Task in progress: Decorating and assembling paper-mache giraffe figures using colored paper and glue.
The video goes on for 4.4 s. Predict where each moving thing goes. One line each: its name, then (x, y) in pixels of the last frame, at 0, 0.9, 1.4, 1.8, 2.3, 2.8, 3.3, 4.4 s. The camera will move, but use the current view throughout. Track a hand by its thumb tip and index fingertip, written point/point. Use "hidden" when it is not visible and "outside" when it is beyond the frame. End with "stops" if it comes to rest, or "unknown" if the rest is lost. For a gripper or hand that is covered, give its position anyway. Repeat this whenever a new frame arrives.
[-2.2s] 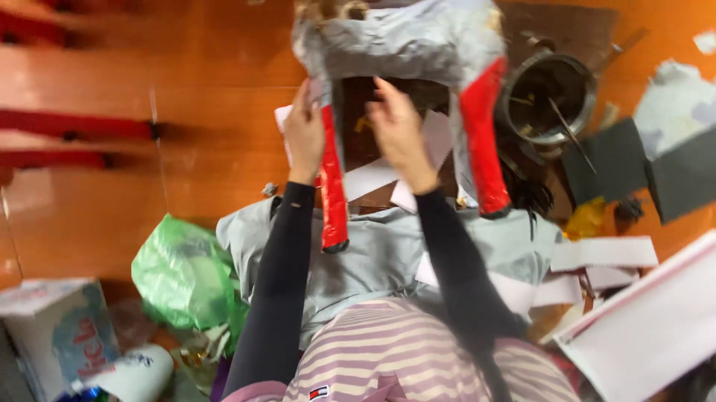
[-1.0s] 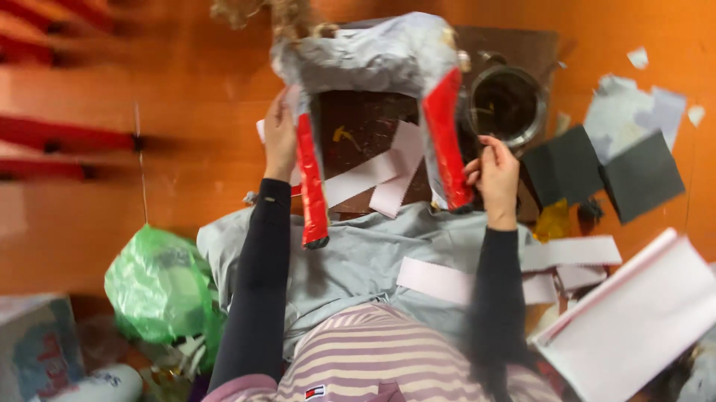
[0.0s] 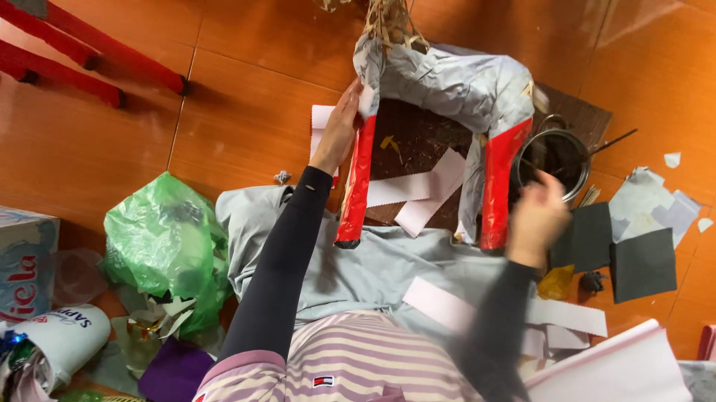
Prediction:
paper-mache giraffe figure: (442, 92) (447, 82) (451, 80) (449, 80) (455, 85) (395, 45) (308, 15) (357, 77)
thin glue stick: (530, 169) (583, 194) stops
left hand: (353, 96)/(361, 81) (387, 141)/(356, 106) (391, 144)/(360, 111) (383, 141)/(353, 110) (350, 186)/(345, 177) (340, 193)/(339, 183) (375, 251)/(378, 207) (369, 242)/(367, 251)
right hand: (532, 190)/(536, 172) (391, 103)/(385, 112) (377, 110)/(370, 115) (397, 90)/(372, 96) (377, 195)/(379, 169) (368, 274)/(375, 212) (413, 233)/(420, 203) (616, 253)/(643, 240)

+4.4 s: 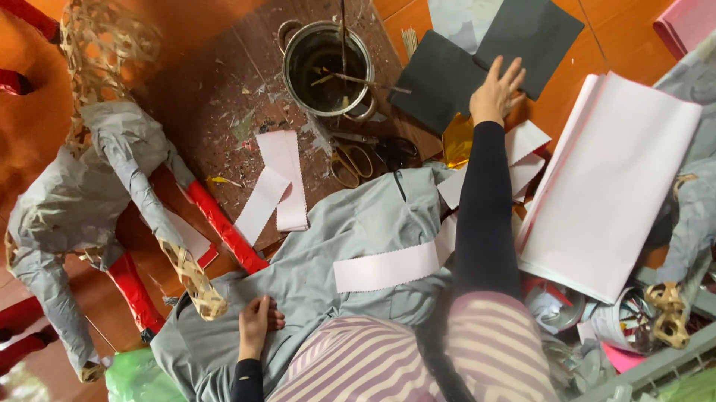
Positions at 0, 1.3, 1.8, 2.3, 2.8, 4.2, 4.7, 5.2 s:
black paper square: (530, 40) (461, 118) (322, 244) (293, 263) (280, 274) (251, 283) (258, 276) (222, 287)
black paper square: hidden hidden hidden (334, 105) (341, 100) (471, 90) stops
left hand: (265, 296)/(274, 302) (273, 286)/(282, 293) (291, 270)/(293, 248) (269, 281)/(273, 274) (259, 292)/(266, 286) (234, 308)/(234, 293) (227, 302)/(240, 287) (236, 306)/(233, 285)
right hand: (487, 93)/(498, 59) (439, 128)/(450, 133) (319, 287)/(310, 279) (350, 147)/(357, 132) (363, 127)/(373, 108) (291, 267)/(286, 253) (285, 290)/(260, 265) (228, 286)/(230, 279)

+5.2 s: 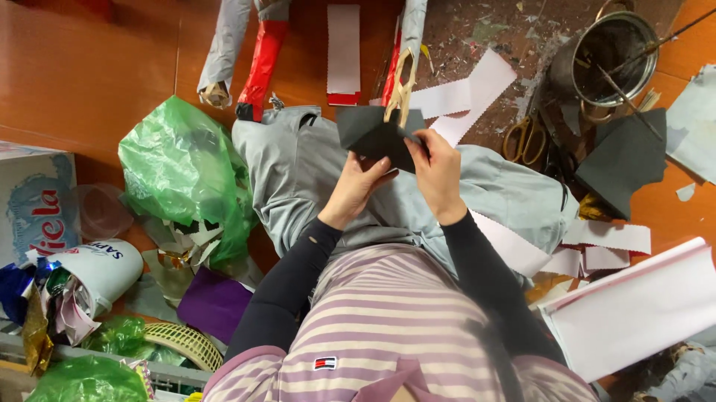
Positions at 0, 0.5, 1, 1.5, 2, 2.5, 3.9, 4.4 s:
paper-mache giraffe figure: (319, 22) (319, 22) (319, 22) (319, 22) (319, 22) (319, 22) outside outside
black paper square: (380, 134) (392, 128) (406, 126) (409, 126) (402, 122) (391, 133) (402, 132) (408, 139)
red paper strip with white back: (607, 236) (607, 236) (607, 236) (607, 236) (607, 236) (607, 236) (607, 207) (564, 107)
left hand: (385, 160)/(382, 140) (391, 115)/(384, 105) (410, 113)/(394, 87) (415, 118)/(406, 100) (407, 111)/(409, 109) (407, 122)/(405, 111) (416, 111)/(418, 123) (419, 118)/(421, 124)
right hand: (409, 140)/(414, 136) (409, 116)/(411, 119) (442, 106)/(432, 106) (416, 141)/(423, 135) (420, 128)/(427, 111) (419, 141)/(416, 121) (621, 36)/(633, 31) (598, 52)/(605, 26)

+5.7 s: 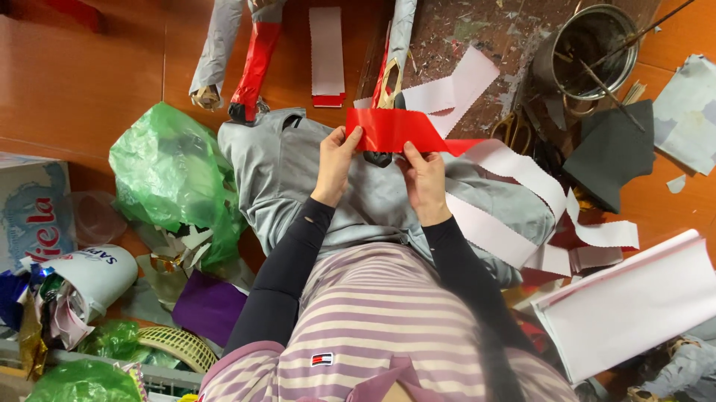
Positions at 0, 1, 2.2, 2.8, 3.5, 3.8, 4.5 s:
paper-mache giraffe figure: (313, 22) (316, 24) outside outside outside outside outside
red paper strip with white back: (481, 151) (480, 152) (431, 94) (372, 94) (314, 97) (333, 100) (481, 58)
left hand: (358, 129)/(361, 135) (398, 146)/(378, 107) (347, 97)/(318, 71) (364, 139)/(371, 148) (350, 108)/(342, 101) (360, 96)/(354, 89) (459, 124)/(455, 72)
right hand: (409, 142)/(404, 140) (413, 145)/(407, 145) (383, 101)/(377, 105) (379, 102)/(375, 99) (371, 97)/(371, 95) (367, 96)/(365, 91) (406, 105)/(410, 89)

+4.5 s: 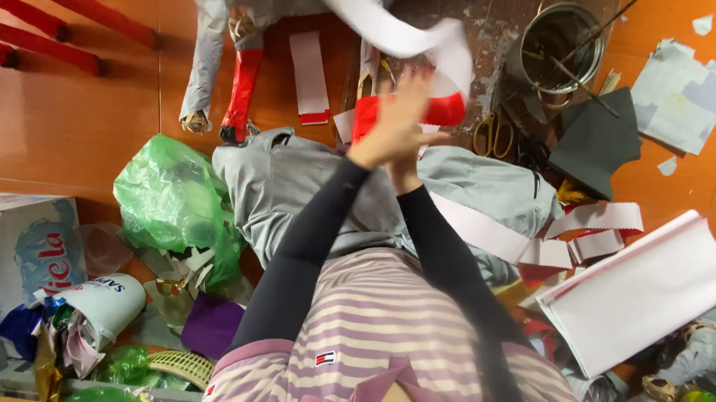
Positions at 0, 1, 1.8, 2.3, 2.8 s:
paper-mache giraffe figure: (291, 18) (299, 6) (296, 1) (298, 1) outside
red paper strip with white back: (445, 61) (412, 118) (422, 79) (417, 81) (341, 68)
left hand: (437, 126)/(427, 77) (381, 138)/(350, 93) (378, 106)/(348, 70) (375, 120)/(360, 84) (354, 74)/(309, 30)
right hand: (388, 114)/(390, 99) (363, 102)/(357, 103) (389, 104)/(384, 107) (360, 78)/(362, 95) (367, 82)/(357, 85)

